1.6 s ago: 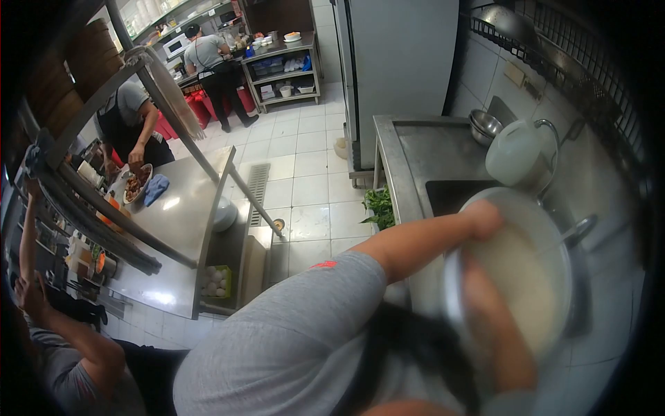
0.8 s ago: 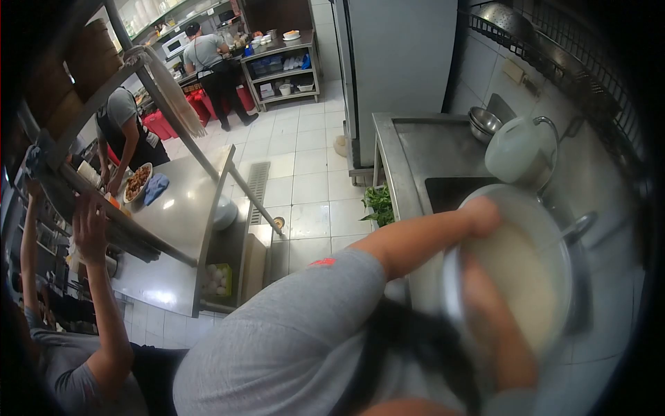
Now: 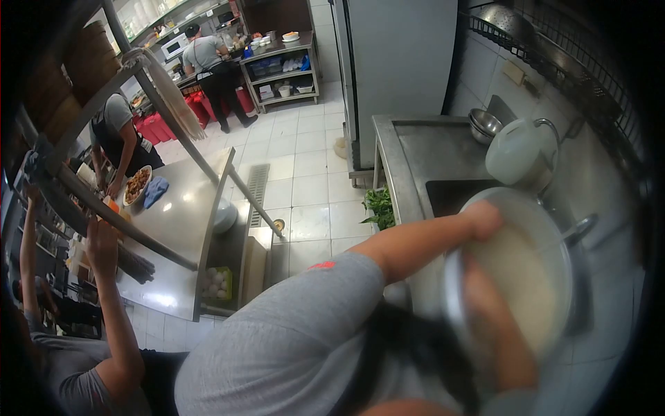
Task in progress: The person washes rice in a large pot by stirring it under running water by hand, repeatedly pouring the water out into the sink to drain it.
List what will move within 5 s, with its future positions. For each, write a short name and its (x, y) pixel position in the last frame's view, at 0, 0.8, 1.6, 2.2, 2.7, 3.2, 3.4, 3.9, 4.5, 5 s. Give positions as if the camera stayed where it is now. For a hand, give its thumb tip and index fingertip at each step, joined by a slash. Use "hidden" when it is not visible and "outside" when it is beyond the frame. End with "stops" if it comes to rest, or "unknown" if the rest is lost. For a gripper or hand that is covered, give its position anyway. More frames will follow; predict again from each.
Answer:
large metal rice pot: (508, 277) (508, 275) (509, 279) (511, 271) (512, 266) (512, 259) (511, 257) (511, 252) (508, 252) (510, 247)
left hand: (486, 232)/(490, 229) (486, 233)/(491, 228) (480, 216)/(476, 191) (485, 209)/(485, 191) (486, 210)/(488, 193) (484, 211)/(487, 193) stops
right hand: (463, 284)/(459, 284) (460, 285)/(458, 282) (464, 278)/(459, 265) (564, 224)/(560, 222) (537, 319)/(551, 314) (487, 292)/(506, 283) (484, 281)/(497, 270) (529, 286)/(534, 295) (500, 285)/(478, 287) (525, 269)/(525, 273)

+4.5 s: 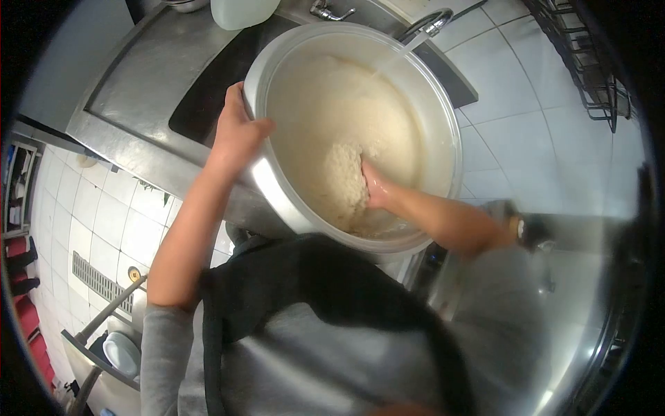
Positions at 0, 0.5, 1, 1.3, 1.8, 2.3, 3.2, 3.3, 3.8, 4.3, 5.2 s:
large metal rice pot: (351, 138) (352, 136) (353, 141) (353, 143) (353, 138) (355, 144) (355, 152) (355, 154) (353, 155) (353, 143) (355, 145)
right hand: (355, 149)/(330, 166) (359, 96)/(361, 99) (350, 151)/(345, 120) (371, 208)/(365, 186) (309, 130)/(312, 125) (382, 154)/(382, 153) (442, 210)/(437, 204) (427, 226)/(421, 221) (381, 235)/(379, 223) (267, 128)/(269, 116) (389, 211)/(391, 184)

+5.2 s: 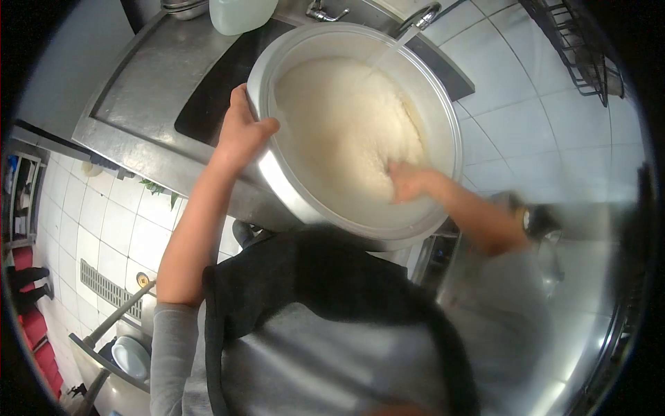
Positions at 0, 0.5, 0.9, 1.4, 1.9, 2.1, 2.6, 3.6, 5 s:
right hand: (392, 202)/(393, 176) (339, 176)/(347, 167) (341, 112)/(347, 108) (319, 130)/(312, 123) (346, 205)/(345, 198) (357, 208)/(357, 195) (331, 140)/(337, 130) (363, 187)/(369, 183) (351, 205)/(351, 199)

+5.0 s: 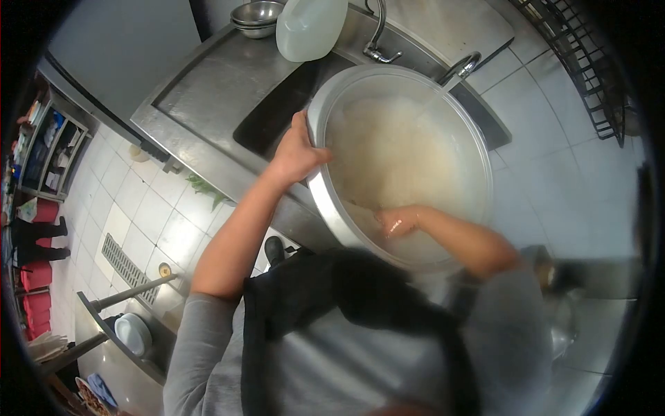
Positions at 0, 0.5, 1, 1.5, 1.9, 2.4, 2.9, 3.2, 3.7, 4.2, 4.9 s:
right hand: (384, 237)/(385, 232) (384, 205)/(390, 194) (398, 145)/(406, 138) (425, 215)/(419, 211) (387, 234)/(379, 221) (396, 154)/(398, 153) (365, 160)/(365, 157) (366, 216)/(359, 211) (400, 236)/(398, 225) (386, 154)/(390, 144) (412, 234)/(404, 219)

